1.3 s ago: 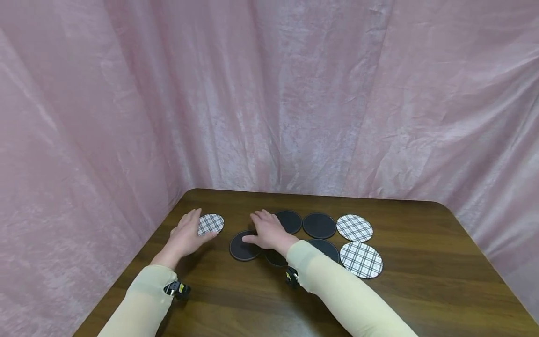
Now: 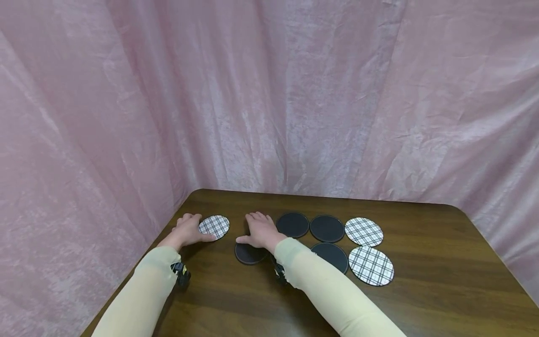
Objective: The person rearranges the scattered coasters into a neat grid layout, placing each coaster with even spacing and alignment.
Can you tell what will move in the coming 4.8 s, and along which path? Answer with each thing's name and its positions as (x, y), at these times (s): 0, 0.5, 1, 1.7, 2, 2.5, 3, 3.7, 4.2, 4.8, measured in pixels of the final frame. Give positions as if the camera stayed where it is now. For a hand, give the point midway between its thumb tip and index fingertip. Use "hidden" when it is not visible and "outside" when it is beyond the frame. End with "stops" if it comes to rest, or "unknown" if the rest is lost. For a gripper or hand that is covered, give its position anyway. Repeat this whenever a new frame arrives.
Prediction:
white plaid round coaster: (213, 227) (215, 227) (219, 227) (229, 227) (229, 227) (232, 225) (231, 222) (243, 214) (256, 214) (259, 218)
left hand: (206, 226) (207, 231) (211, 231) (221, 230) (219, 232) (223, 231) (223, 229) (234, 221) (246, 219) (249, 221)
right hand: (240, 226) (241, 226) (241, 227) (242, 228) (242, 227) (242, 229) (241, 226) (253, 215) (265, 216) (269, 221)

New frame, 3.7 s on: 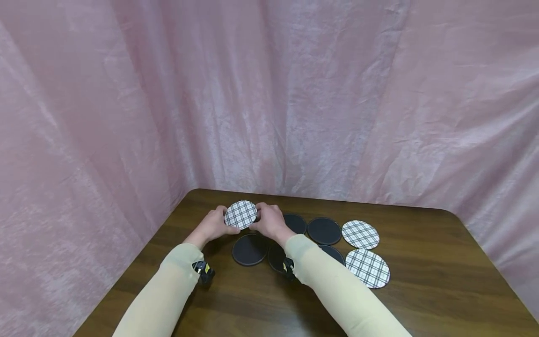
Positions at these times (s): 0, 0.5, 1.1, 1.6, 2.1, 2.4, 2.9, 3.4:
white plaid round coaster: (241, 214) (254, 215) (257, 219) stops
left hand: (232, 221) (244, 220) (247, 221) (247, 220) (249, 221) (249, 221) (246, 226) (248, 225)
right hand: (251, 216) (264, 217) (266, 221) (267, 222) (269, 223) (269, 222) (274, 224) (281, 227)

